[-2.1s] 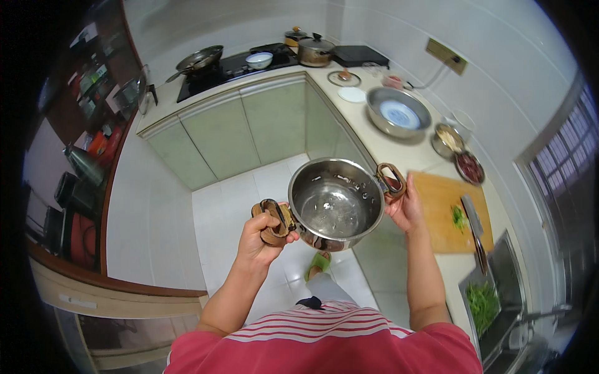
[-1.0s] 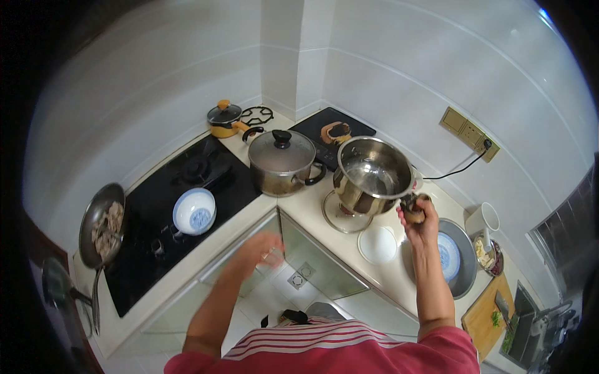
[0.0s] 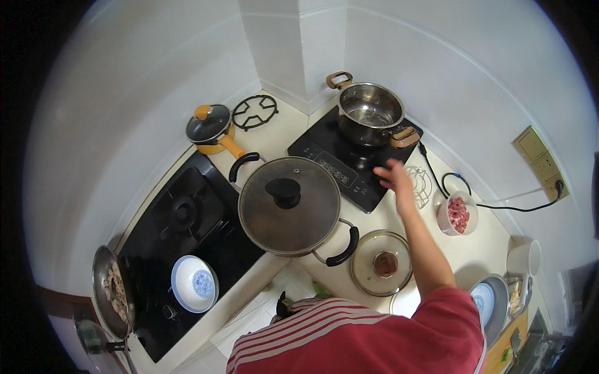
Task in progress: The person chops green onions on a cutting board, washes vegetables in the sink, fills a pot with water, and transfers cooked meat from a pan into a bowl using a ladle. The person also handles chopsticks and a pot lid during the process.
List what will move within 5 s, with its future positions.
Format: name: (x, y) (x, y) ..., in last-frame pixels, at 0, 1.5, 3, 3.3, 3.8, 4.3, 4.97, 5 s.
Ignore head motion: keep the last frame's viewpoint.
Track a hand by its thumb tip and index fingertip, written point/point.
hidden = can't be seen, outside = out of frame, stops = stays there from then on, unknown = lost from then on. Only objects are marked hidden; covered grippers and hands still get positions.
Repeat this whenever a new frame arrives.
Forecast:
small glass lid with brown knob: (383, 264) (413, 174) (353, 111) stops
blue and white bowl: (195, 283) (195, 283) outside outside outside outside (121, 362) (120, 362)
metal spatula: hidden hidden (115, 325) (108, 307) (105, 318) (93, 277) (115, 272) (115, 270)
left hand: (252, 328)/(255, 331) (255, 319)/(261, 322) outside outside outside outside outside/(130, 366) outside/(128, 365)
right hand: (391, 167)/(386, 161) (427, 153)/(430, 154) (145, 333)/(126, 323) (119, 294)/(121, 284) (107, 300)/(107, 296) (73, 248)/(72, 236) (124, 253)/(127, 244) (124, 251)/(127, 241)

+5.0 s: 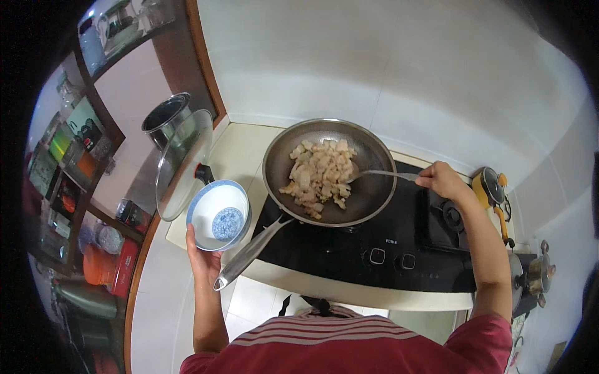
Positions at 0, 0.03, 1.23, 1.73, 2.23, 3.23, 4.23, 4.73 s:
blue and white bowl: (219, 216) (220, 215) (287, 184) (320, 146) (287, 149) (241, 184) (304, 153) (255, 166)
metal spatula: (379, 173) (381, 173) (390, 154) (384, 163) (397, 121) (352, 181) (376, 155) (401, 164)
left hand: (187, 226)/(202, 219) (187, 225)/(203, 217) (249, 175)/(267, 181) (287, 135)/(308, 145) (246, 145)/(264, 150) (199, 187)/(217, 185) (261, 143)/(284, 150) (214, 165)/(235, 166)
right hand: (414, 182)/(418, 179) (416, 181)/(420, 177) (432, 174)/(440, 183) (443, 194)/(454, 188) (466, 155)/(474, 150) (393, 193)/(405, 198) (440, 182)/(456, 178) (441, 154)/(452, 149)

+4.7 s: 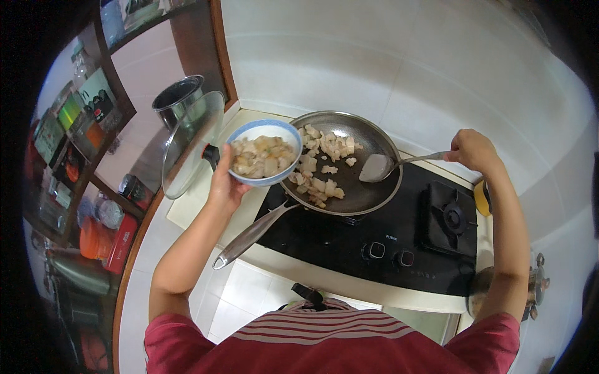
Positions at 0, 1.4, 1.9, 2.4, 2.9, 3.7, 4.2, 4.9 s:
blue and white bowl: (263, 152) (312, 150) (318, 148) (310, 146) (307, 136) (234, 160) (236, 165) (314, 141)
metal spatula: (408, 160) (379, 146) (372, 116) (382, 91) (399, 95) (399, 177) (348, 168) (396, 112)
left hand: (224, 144)/(245, 148) (272, 129)/(292, 142) (284, 128)/(297, 138) (272, 128)/(292, 140) (266, 115)/(288, 128) (195, 155)/(217, 156) (196, 160)/(218, 161) (278, 123)/(299, 132)
right hand: (448, 154)/(458, 151) (438, 171)/(450, 164) (444, 105)/(455, 100) (462, 82)/(474, 76) (479, 112)/(491, 104) (446, 162)/(451, 157) (389, 188)/(397, 191) (466, 123)/(480, 126)

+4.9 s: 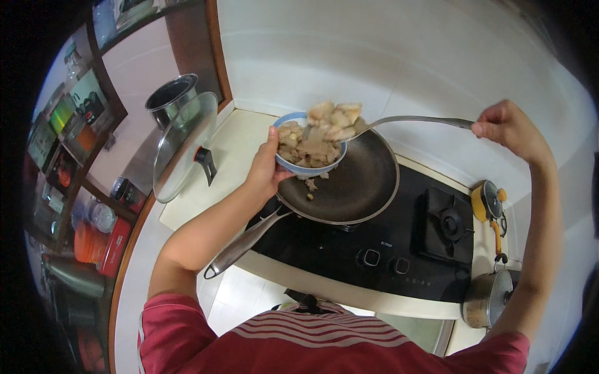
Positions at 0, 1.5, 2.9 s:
blue and white bowl: (308, 146) (313, 138) (226, 179)
metal spatula: (395, 118) (375, 106) (403, 181)
left hand: (271, 127)/(293, 136) (272, 122)/(294, 130) (186, 181)/(209, 176)
right hand: (468, 132)/(482, 136) (470, 149)/(471, 143) (449, 168)/(456, 164)

